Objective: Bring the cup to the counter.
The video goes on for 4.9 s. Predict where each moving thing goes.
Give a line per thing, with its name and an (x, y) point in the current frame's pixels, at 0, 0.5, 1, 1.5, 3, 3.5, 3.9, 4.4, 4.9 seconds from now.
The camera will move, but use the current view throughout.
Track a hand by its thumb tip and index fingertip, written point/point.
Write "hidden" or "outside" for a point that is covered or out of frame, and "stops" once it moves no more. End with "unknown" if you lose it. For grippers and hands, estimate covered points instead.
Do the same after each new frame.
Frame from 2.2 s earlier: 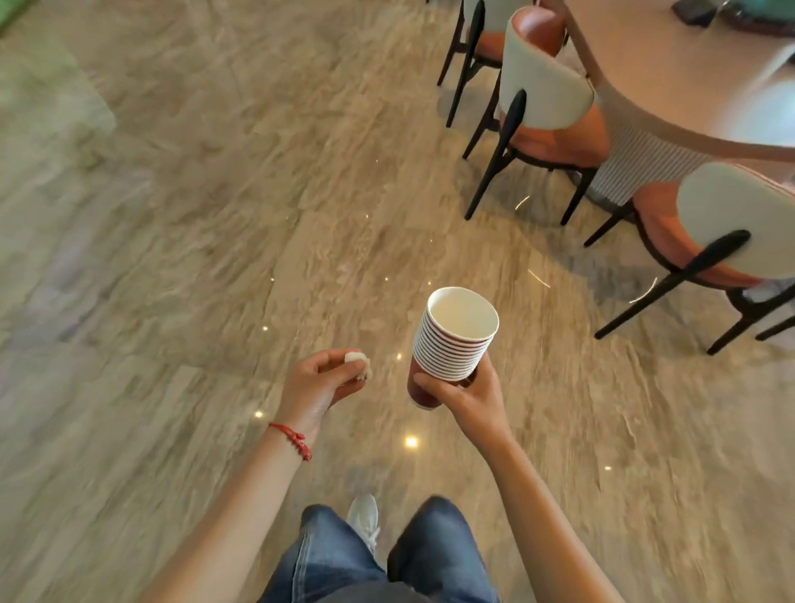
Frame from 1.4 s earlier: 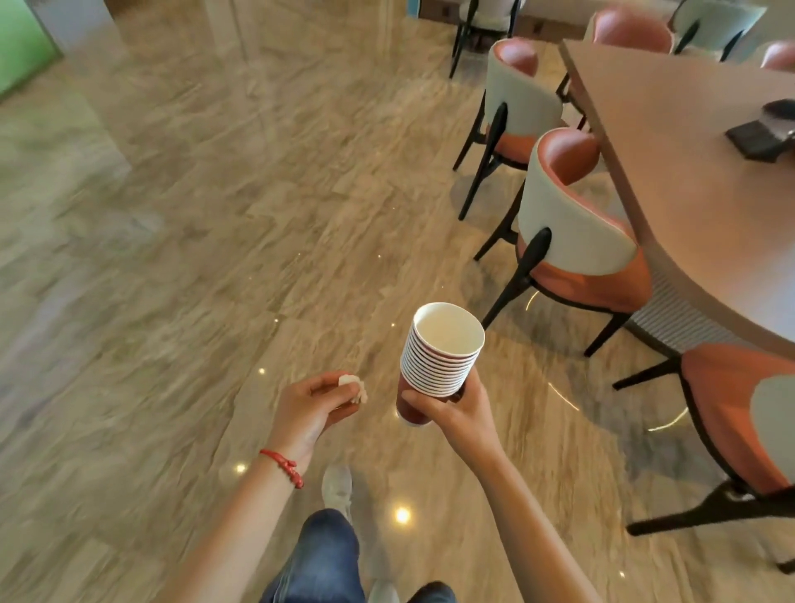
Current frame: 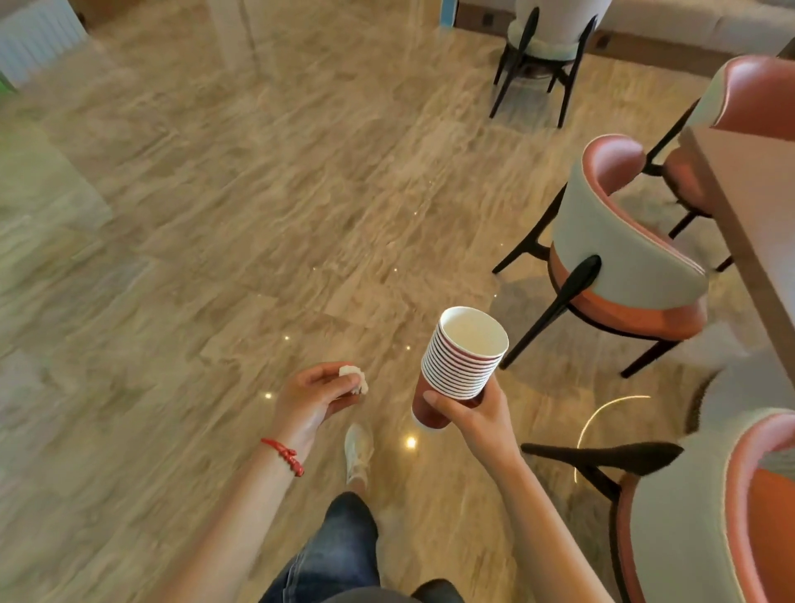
stack of red paper cups: (461, 364) (443, 150) (449, 71) (429, 19) outside outside outside outside outside
crumpled white paper: (355, 378) (370, 167) (397, 71) (389, 21) outside outside outside outside outside
left hand: (359, 376)/(359, 368) (372, 166)/(372, 164) (399, 73)/(399, 66) (389, 24)/(390, 15) outside outside outside outside outside
right hand: (424, 397)/(450, 359) (418, 165)/(437, 153) (432, 81)/(444, 74) (415, 27)/(424, 25) outside outside outside outside outside

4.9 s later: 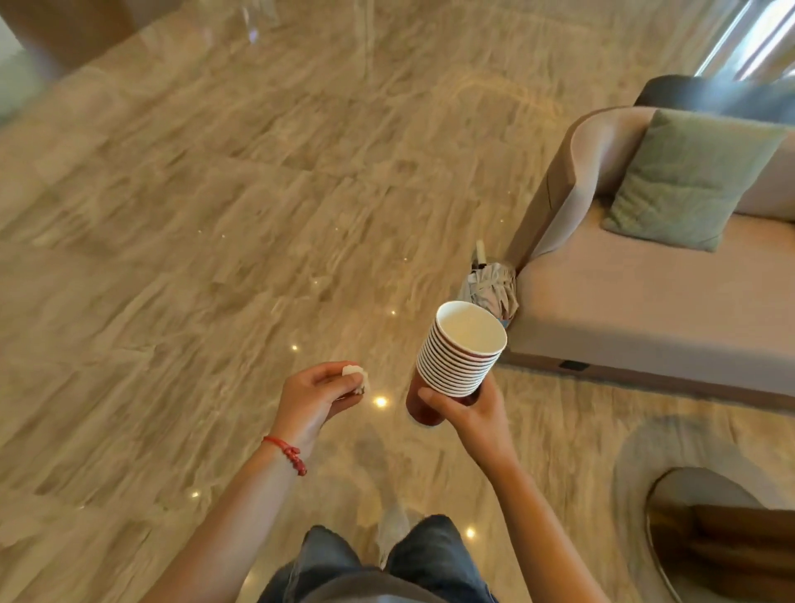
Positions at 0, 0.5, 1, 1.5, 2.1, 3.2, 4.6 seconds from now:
stack of red paper cups: (457, 361) (423, 168) (425, 72) (434, 17) outside outside outside
crumpled white paper: (356, 377) (360, 174) (379, 77) (397, 15) outside outside outside
left hand: (359, 377)/(358, 369) (362, 174)/(361, 168) (382, 76)/(381, 75) (398, 15)/(397, 12) outside outside outside
right hand: (422, 395)/(444, 360) (399, 183)/(415, 172) (407, 86)/(421, 71) (421, 23)/(431, 22) outside outside outside

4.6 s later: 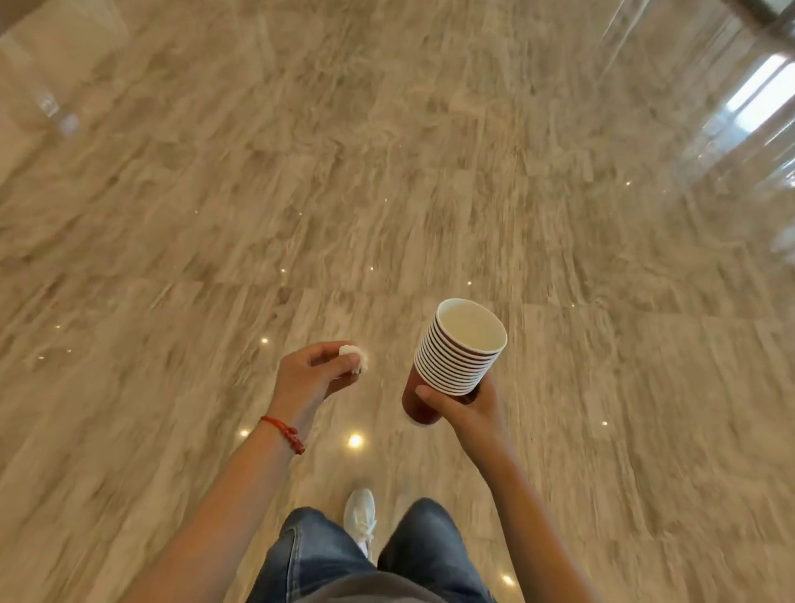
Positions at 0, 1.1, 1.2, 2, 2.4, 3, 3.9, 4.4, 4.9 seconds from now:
stack of red paper cups: (456, 358) (434, 34) (433, 14) outside outside outside outside outside outside
crumpled white paper: (354, 358) (391, 46) (390, 22) outside outside outside outside outside outside
left hand: (357, 357)/(356, 348) (392, 46)/(391, 41) (391, 23)/(390, 18) outside outside outside outside outside outside
right hand: (419, 393)/(441, 357) (417, 48)/(427, 37) (416, 29)/(425, 18) outside outside outside outside outside outside

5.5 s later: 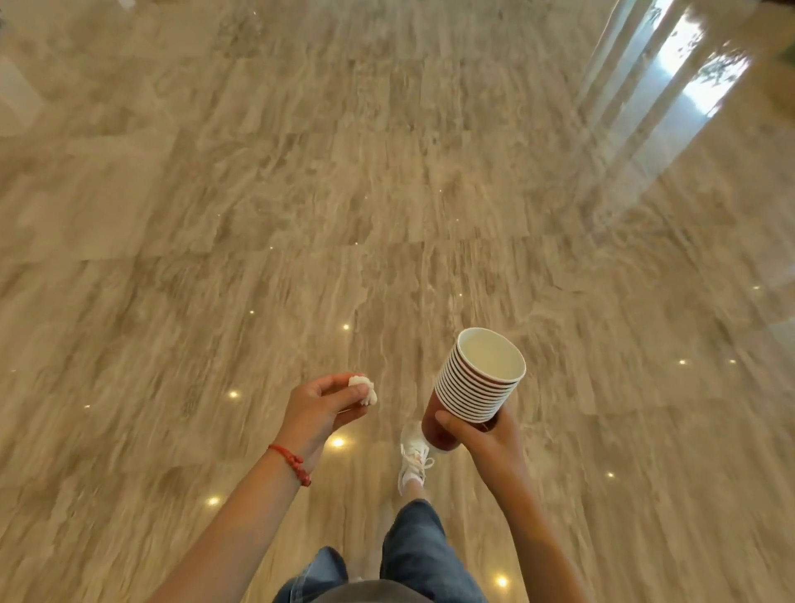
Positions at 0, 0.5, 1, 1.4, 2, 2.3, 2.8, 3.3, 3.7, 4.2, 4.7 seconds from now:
stack of red paper cups: (475, 387) (495, 164) (461, 59) (461, 13) outside outside outside outside outside outside outside
crumpled white paper: (364, 389) (416, 176) (404, 56) (413, 15) outside outside outside outside outside outside outside
left hand: (367, 387)/(366, 380) (418, 177)/(418, 170) (404, 55)/(405, 53) (415, 14)/(414, 12) outside outside outside outside outside outside outside
right hand: (436, 419)/(459, 387) (468, 186)/(483, 164) (444, 74)/(454, 62) (446, 20)/(454, 20) outside outside outside outside outside outside outside

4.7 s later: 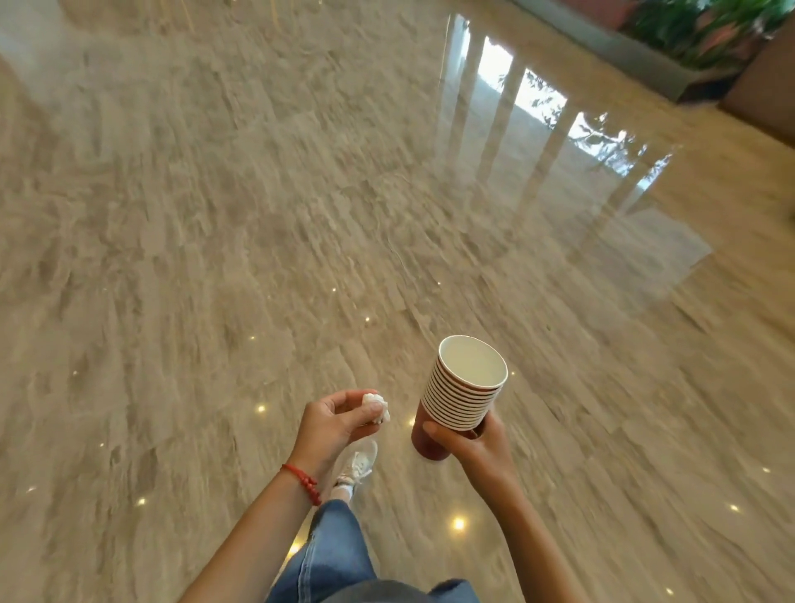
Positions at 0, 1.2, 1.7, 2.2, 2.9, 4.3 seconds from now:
stack of red paper cups: (460, 395) (644, 249) (711, 197) (788, 136) outside outside
crumpled white paper: (376, 407) (588, 208) (652, 168) (733, 115) outside outside
left hand: (381, 405)/(379, 396) (591, 209)/(594, 206) (654, 170)/(656, 167) (736, 115)/(737, 114) outside outside
right hand: (428, 430)/(446, 401) (604, 250)/(633, 250) (677, 199)/(702, 198) (757, 137)/(778, 138) outside outside

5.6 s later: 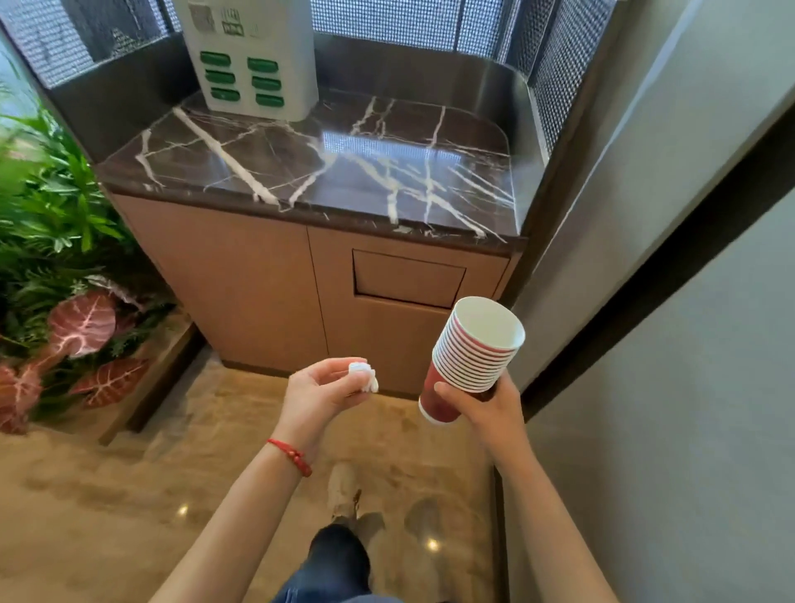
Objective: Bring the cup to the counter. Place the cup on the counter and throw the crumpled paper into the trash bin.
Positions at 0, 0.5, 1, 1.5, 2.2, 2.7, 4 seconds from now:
stack of red paper cups: (472, 357) (458, 143) (492, 118) (501, 107) (504, 91) (503, 96) (491, 105)
crumpled white paper: (364, 375) (387, 200) (422, 175) (433, 165) (432, 155) (430, 154) (379, 259)
left hand: (371, 373)/(371, 366) (392, 199)/(393, 195) (425, 175)/(426, 168) (435, 165)/(437, 159) (434, 155)/(436, 150) (432, 154)/(434, 149) (382, 256)/(383, 253)
right hand: (434, 389)/(460, 352) (438, 209)/(462, 194) (463, 179)/(492, 166) (473, 165)/(502, 163) (482, 136)/(511, 138) (483, 142)/(514, 143) (413, 282)/(428, 262)

